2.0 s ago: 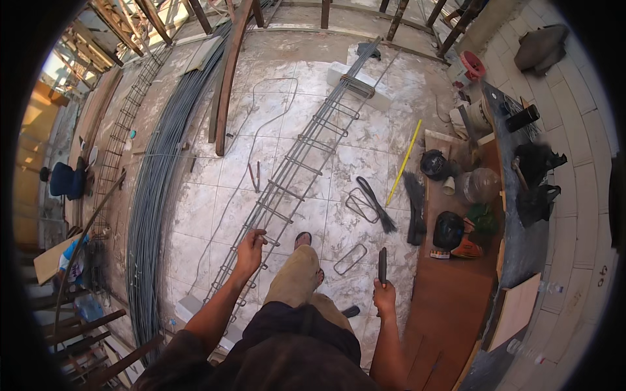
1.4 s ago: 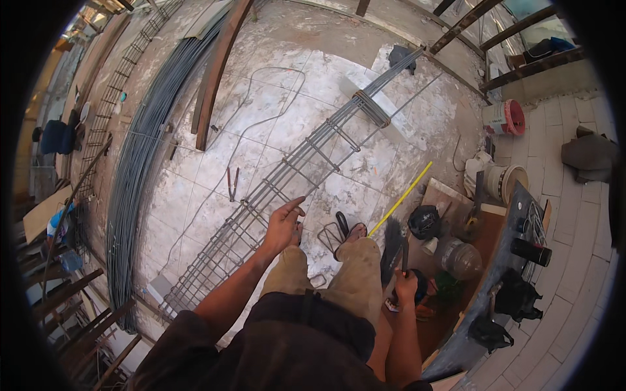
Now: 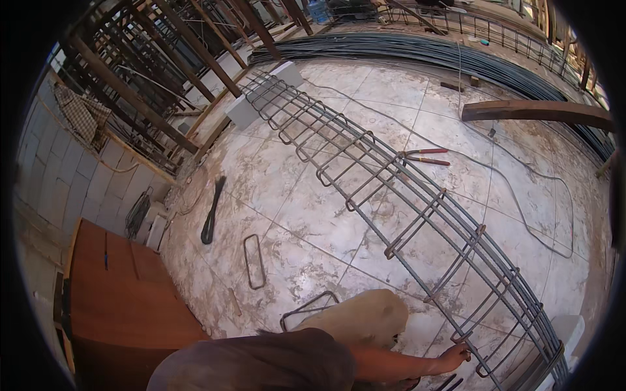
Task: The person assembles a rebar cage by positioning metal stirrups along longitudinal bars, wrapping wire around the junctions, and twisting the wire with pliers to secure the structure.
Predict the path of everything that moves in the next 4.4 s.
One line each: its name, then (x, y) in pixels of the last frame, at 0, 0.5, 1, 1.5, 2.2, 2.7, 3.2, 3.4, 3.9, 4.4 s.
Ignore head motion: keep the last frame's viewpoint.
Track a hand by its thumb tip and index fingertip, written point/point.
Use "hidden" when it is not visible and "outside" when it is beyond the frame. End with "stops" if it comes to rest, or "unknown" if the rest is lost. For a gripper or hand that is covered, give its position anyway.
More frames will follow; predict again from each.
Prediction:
thin piece of tie wire: hidden hidden (474, 352) (490, 370) (486, 375) (480, 374) (484, 371) (486, 375) (492, 371) (485, 372)
left hand: (468, 354)/(471, 355) (475, 354)/(480, 352) (477, 354)/(484, 350) (479, 371)/(487, 363) (479, 373)/(481, 365) (479, 372)/(483, 364) (485, 369)/(486, 362) (487, 372)/(486, 367) (487, 372)/(484, 367) (481, 373)/(483, 366)
right hand: (437, 390)/outside (492, 371)/(500, 369) (492, 371)/(509, 363) (501, 373)/(502, 370) (488, 387)/(490, 383) (484, 379)/(482, 375) (487, 363)/(489, 356) (491, 367)/(497, 358) (502, 376)/(506, 369) (483, 378)/(485, 377)

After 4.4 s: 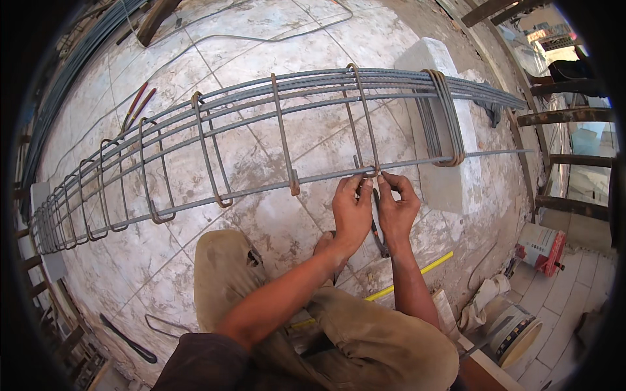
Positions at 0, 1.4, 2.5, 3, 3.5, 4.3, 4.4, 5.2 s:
black pincer pliers with orange marks: hidden (382, 228) (398, 241) (398, 206) (394, 228) stops
thin piece of tie wire: (377, 175) (396, 194) (374, 179) (376, 179) (374, 175) (375, 173) stops
left hand: (372, 180)/(367, 172) (374, 177)/(387, 177) (378, 185)/(373, 180) (379, 188)/(374, 180) (398, 189)/(393, 194) (402, 174)/(390, 200) (403, 172)/(394, 197) (398, 174)/(389, 203)
right hand: (382, 180)/(384, 177) (376, 234)/(396, 220) (396, 236)/(386, 226) (397, 226)/(401, 193) (391, 222)/(384, 234) (397, 249)/(382, 249) (395, 260)/(417, 234) (392, 248)/(397, 260)

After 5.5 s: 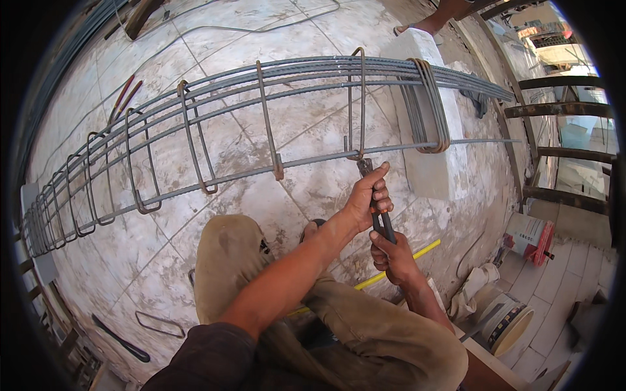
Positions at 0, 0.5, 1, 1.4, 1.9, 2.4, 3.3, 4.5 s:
black pincer pliers with orange marks: (379, 210) (380, 214) (382, 233) (383, 227) (371, 233) stops
thin piece of tie wire: (361, 157) (364, 167) (368, 189) (374, 172) (349, 107) (297, 87) hidden hidden
rectangular steel stirrup: (357, 104) (357, 104) (357, 104) (357, 104) (357, 104) (348, 108) (341, 111) (342, 106)
left hand: (384, 161)/(373, 187) (369, 180)/(372, 177) (366, 190)/(362, 196) (376, 177)/(374, 177) (339, 122)/(338, 118) (289, 99)/(291, 94) (326, 79)/(316, 63) (329, 77)/(316, 77)
right hand: (373, 233)/(384, 245) (385, 236)/(364, 248) (380, 253)/(369, 241) (381, 242)/(394, 229) (399, 82)/(403, 70) (345, 54)/(342, 51) (351, 65)/(334, 56) (346, 60)/(331, 53)

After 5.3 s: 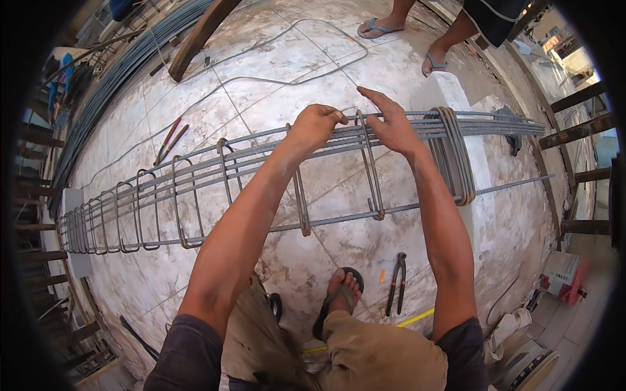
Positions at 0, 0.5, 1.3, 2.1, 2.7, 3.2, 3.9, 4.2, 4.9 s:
thin piece of tie wire: (347, 110) (345, 110) (343, 114) (350, 111) (350, 110) (355, 125) (354, 123) (355, 124) (350, 134)
left hand: (340, 116)/(344, 125) (335, 124)/(333, 121) (332, 124)/(328, 126) (355, 124)/(347, 127) (360, 123)/(347, 134) (355, 128)/(341, 132) (360, 129)/(347, 134) (358, 128)/(344, 135) (357, 136)/(343, 143)
right hand: (367, 117)/(355, 102) (356, 103)/(353, 95) (332, 114)/(350, 120) (351, 103)/(352, 102) (353, 96)/(353, 97) (362, 123)/(364, 119) (362, 121)/(363, 118) (367, 127)/(366, 127) (362, 138)/(357, 132)

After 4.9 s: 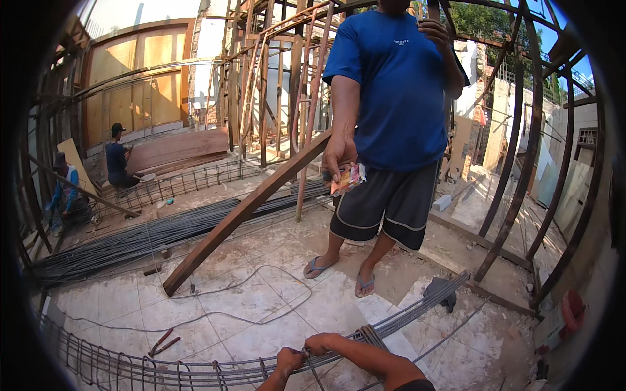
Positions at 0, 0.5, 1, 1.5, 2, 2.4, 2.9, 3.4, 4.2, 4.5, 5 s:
right hand: (313, 353)/(310, 349) (314, 339)/(313, 342) (311, 343)/(316, 348) outside/(332, 375) (327, 329)/(328, 323) (314, 344)/(306, 340) (314, 343)/(313, 339) (315, 341)/(313, 339) (314, 340)/(315, 344) (313, 342)/(308, 340) (313, 342)/(317, 343)

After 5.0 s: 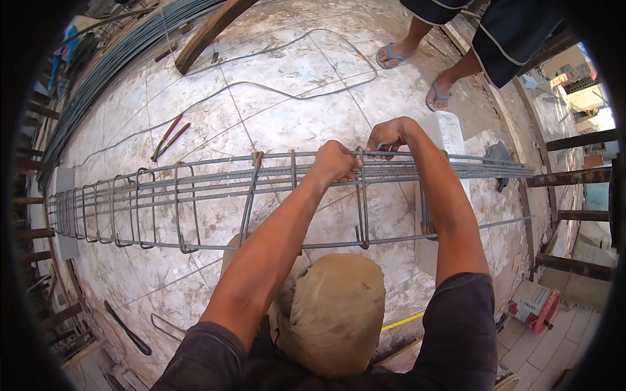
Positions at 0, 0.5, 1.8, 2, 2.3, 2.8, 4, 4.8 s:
thin piece of tie wire: (360, 152) (358, 150) (360, 142) (356, 141) (355, 143) (356, 140) (353, 135) hidden
left hand: (359, 163)/(354, 162) (359, 163)/(353, 163) (358, 141)/(352, 140) (354, 140)/(353, 139) (358, 143)/(357, 144) (355, 147)/(356, 138) (353, 140)/(351, 132) (403, 282)/(454, 216)
right hand: (364, 151)/(367, 154) (366, 145)/(364, 146) (362, 147)/(363, 141) (360, 146)/(361, 140) (360, 142)/(359, 136) (371, 145)/(361, 133) (395, 275)/(400, 271) (413, 326)/(429, 301)

